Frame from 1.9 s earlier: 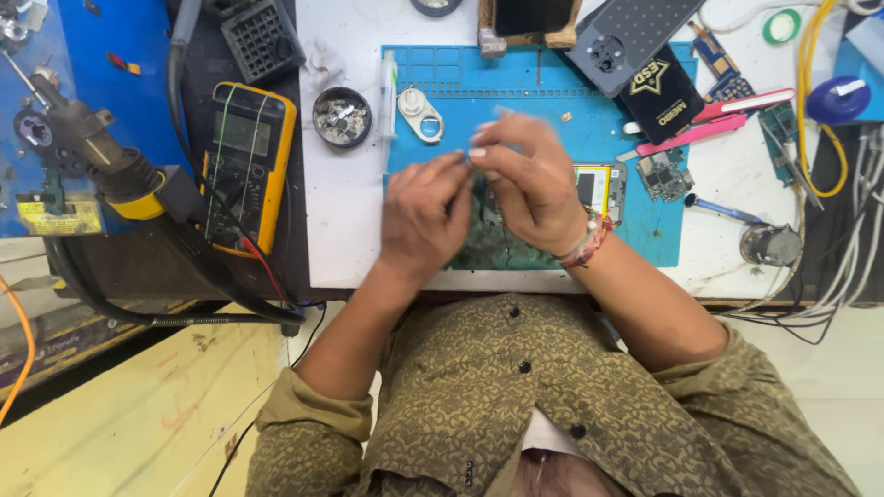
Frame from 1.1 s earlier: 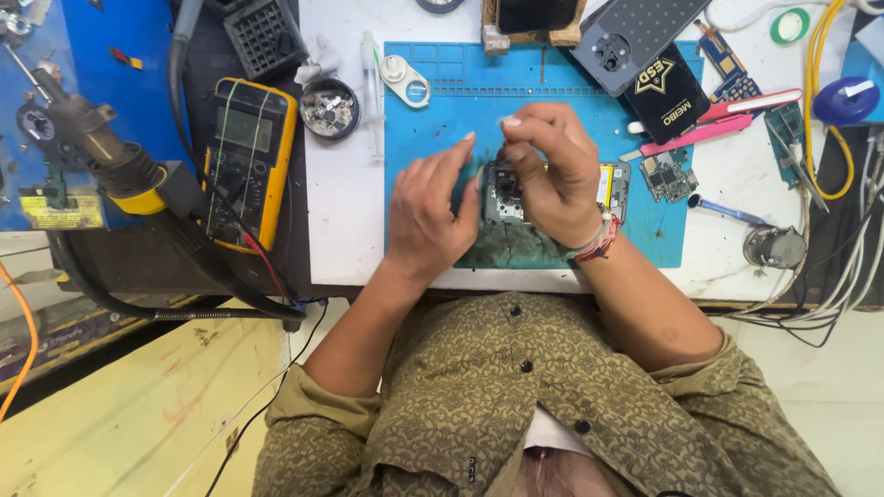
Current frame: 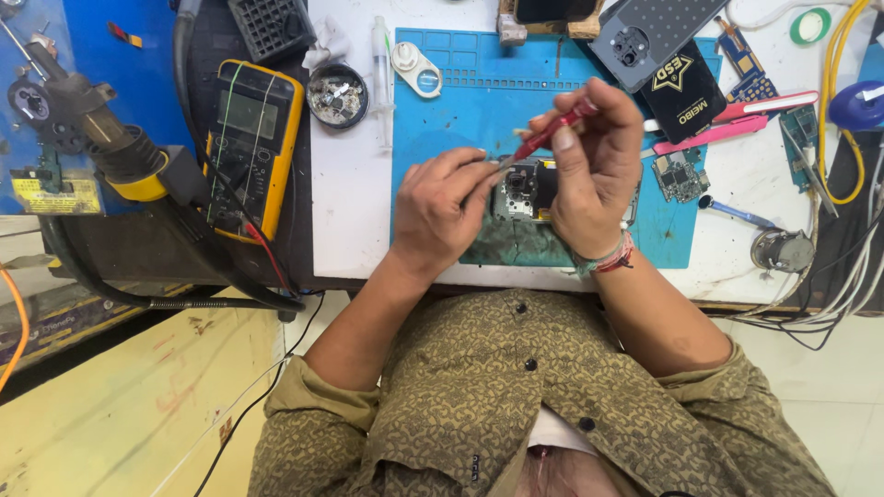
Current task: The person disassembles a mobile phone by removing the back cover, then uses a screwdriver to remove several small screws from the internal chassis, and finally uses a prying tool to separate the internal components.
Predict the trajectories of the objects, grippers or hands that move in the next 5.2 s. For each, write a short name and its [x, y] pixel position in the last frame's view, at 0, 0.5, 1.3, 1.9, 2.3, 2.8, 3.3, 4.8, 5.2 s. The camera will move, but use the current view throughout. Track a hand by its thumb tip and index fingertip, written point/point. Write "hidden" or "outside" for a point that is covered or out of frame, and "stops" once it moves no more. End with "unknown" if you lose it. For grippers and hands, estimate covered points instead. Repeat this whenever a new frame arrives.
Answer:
red precision screwdriver: [544, 134] [529, 152] [498, 160] [524, 151] [540, 145] [561, 138] [584, 151] [542, 173] [538, 168]
left hand: [496, 180]/[495, 163] [468, 142]/[457, 97] [473, 170]/[480, 125] [472, 168]/[483, 131] [473, 169]/[485, 135] [498, 176]/[495, 165] [482, 155]/[472, 107] [492, 168]/[483, 121] [489, 171]/[483, 120]
right hand: [564, 134]/[594, 96] [535, 157]/[548, 126] [508, 160]/[498, 145] [511, 165]/[500, 148] [507, 162]/[499, 141] [587, 136]/[612, 106] [602, 152]/[627, 124] [535, 177]/[544, 167] [503, 182]/[497, 166]

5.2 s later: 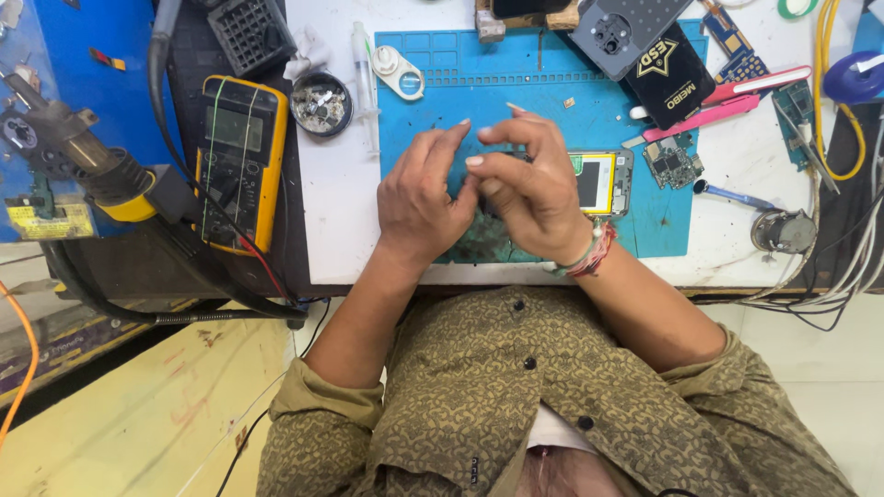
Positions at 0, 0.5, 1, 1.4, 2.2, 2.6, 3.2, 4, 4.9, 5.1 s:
red precision screwdriver: [522, 167] [517, 161] [516, 163] [544, 147] [534, 165] [525, 166] [531, 173] hidden [509, 168] [511, 162]
left hand: [476, 172]/[466, 122] [480, 171]/[465, 128] [479, 171]/[466, 127] [489, 196]/[485, 145] [456, 150]/[444, 109] [460, 154]/[446, 112] [463, 157]/[449, 114] [467, 158]/[453, 116] [469, 161]/[462, 124] [454, 164]/[452, 120]
right hand: [488, 183]/[481, 168] [517, 162]/[512, 148] [522, 167]/[515, 151] [544, 152]/[577, 112] [533, 175]/[556, 148] [526, 175]/[548, 150] [526, 179]/[545, 158] [505, 183]/[493, 170] [512, 179]/[505, 163] [518, 175]/[519, 149]

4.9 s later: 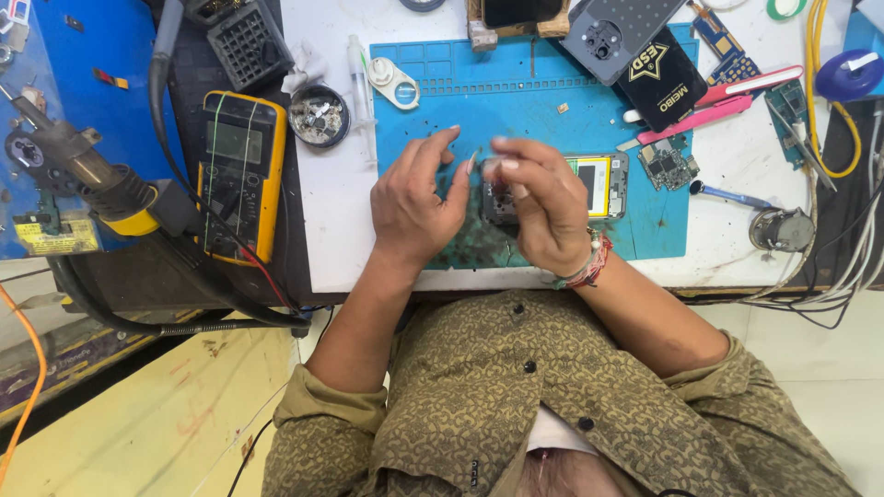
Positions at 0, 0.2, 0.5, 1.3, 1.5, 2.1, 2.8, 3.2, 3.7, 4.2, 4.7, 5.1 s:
red precision screwdriver: [503, 173] [505, 166] [538, 159] [552, 171] [549, 174] [526, 171] [528, 169] [531, 171] [562, 157] [560, 197] [551, 212] [539, 222]
left hand: [465, 166]/[456, 130] [449, 170]/[446, 126] [500, 210]/[491, 186] [464, 166]/[453, 136] [467, 170]/[459, 140] [473, 172]/[464, 142] [475, 174]/[467, 144] [475, 174]/[467, 144] [501, 215]/[493, 175] [442, 145]/[438, 125] [461, 163]/[454, 139] [462, 165]/[455, 143]
right hand: [506, 183]/[499, 168] [512, 179]/[513, 154] [556, 157]/[584, 117] [568, 175]/[586, 144] [562, 177]/[575, 152] [531, 175]/[526, 161] [544, 171]/[534, 155] [544, 173]/[538, 157] [569, 162]/[604, 125] [575, 202]/[605, 176] [558, 217]/[577, 201] [540, 225]/[552, 222]

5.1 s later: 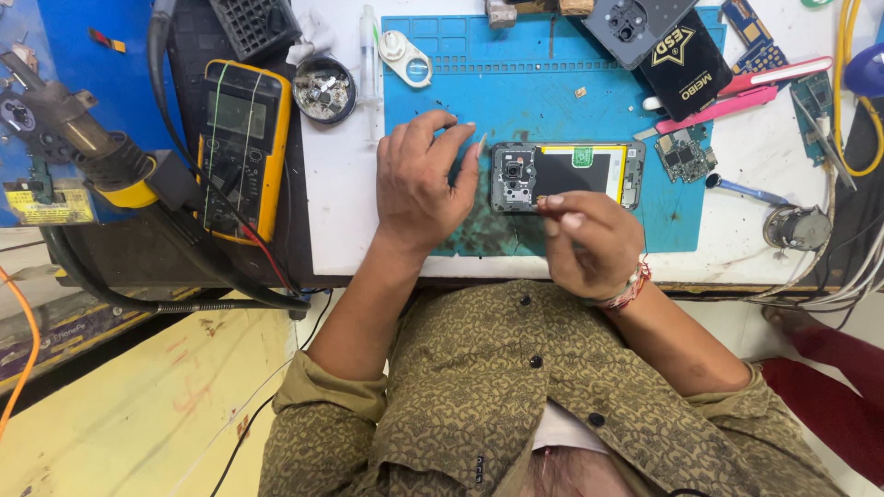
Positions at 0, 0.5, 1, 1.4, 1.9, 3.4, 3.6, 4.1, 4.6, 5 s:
red precision screwdriver: [552, 213] [526, 205] [544, 188] [546, 189] [536, 186] [534, 209] [524, 213] [508, 208] [517, 206] [517, 204]
left hand: [474, 151]/[468, 127] [472, 154]/[474, 122] [472, 157]/[478, 124] [463, 167]/[482, 129] [497, 227]/[496, 204] [461, 147]/[463, 123] [462, 147]/[465, 123] [465, 150]/[468, 125] [483, 222]/[487, 187] [496, 224]/[489, 183]
right hand: [553, 215]/[567, 212] [527, 212]/[524, 208] [547, 211]/[546, 197] [558, 199]/[552, 185] [543, 206]/[545, 184] [539, 217]/[546, 210] [515, 223]/[521, 223] [509, 217]/[505, 217] [519, 212]/[515, 210] [520, 212]/[519, 205]

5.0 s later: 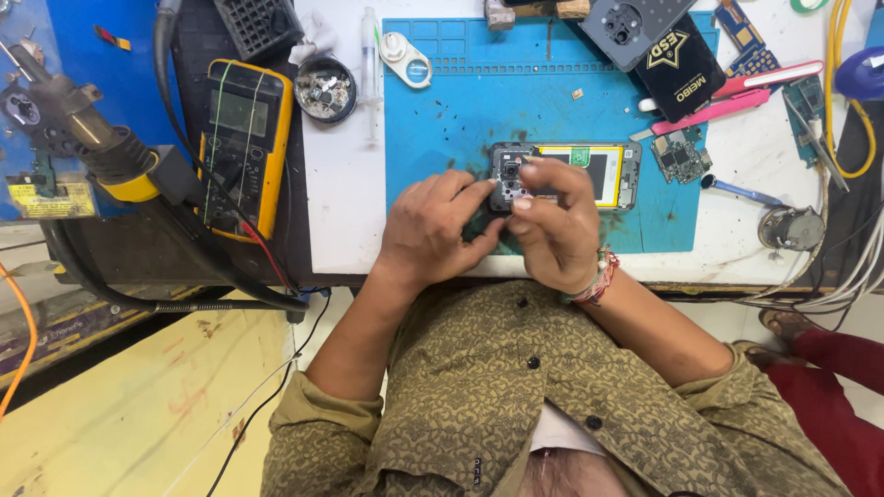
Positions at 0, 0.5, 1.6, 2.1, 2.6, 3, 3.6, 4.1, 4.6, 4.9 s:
red precision screwdriver: [518, 204] [530, 197] [543, 177] [527, 186] [502, 211] [501, 204] [499, 191] [504, 189] [539, 176] [554, 156]
left hand: [497, 225]/[490, 184] [497, 222]/[489, 185] [500, 214]/[494, 204] [476, 186]/[476, 168] [459, 172]/[461, 148] [437, 150]/[430, 105] [492, 227]/[479, 182] [493, 221]/[481, 178] [488, 209]/[484, 194] [450, 158]/[456, 128]
right hand: [521, 213]/[520, 205] [531, 201]/[541, 188] [558, 179]/[591, 150] [534, 193]/[553, 167] [494, 218]/[499, 213] [494, 207]/[490, 190] [507, 201]/[497, 189] [511, 193]/[513, 174] [558, 180]/[585, 151] [562, 163]/[589, 131]

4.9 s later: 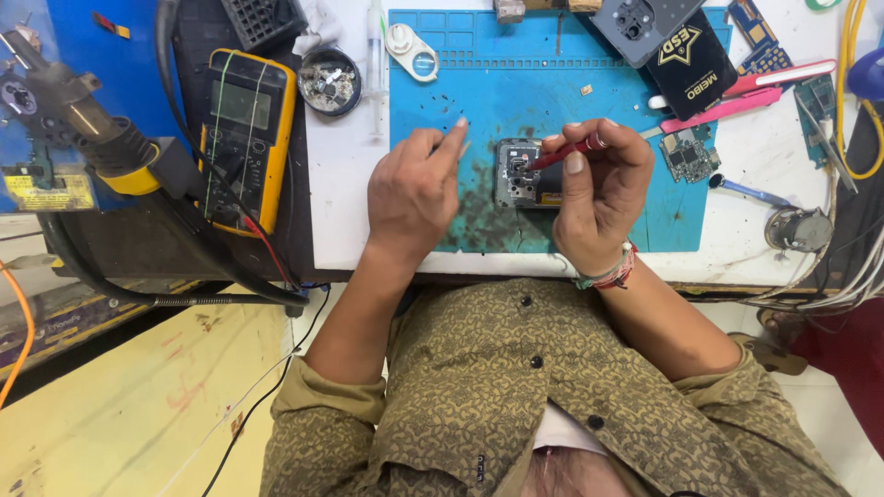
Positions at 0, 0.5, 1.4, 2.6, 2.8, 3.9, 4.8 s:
red precision screwdriver: [564, 152] [657, 129] [686, 145] [653, 144] [650, 145] [658, 172] [631, 156]
opened phone with yellow-edged battery: [572, 173] [572, 173] [551, 186] stops
left hand: [457, 153]/[464, 122] [500, 197]/[483, 126] [498, 231]/[482, 138] [519, 236]/[483, 129] [543, 221]/[524, 152] [586, 208]/[587, 188] [588, 210]/[583, 196]
right hand: [571, 158]/[600, 127] [677, 132]/[721, 106] [699, 149]/[746, 125] [679, 148]/[685, 122] [671, 149]/[680, 123] [697, 170]/[737, 141] [626, 147]/[634, 137]

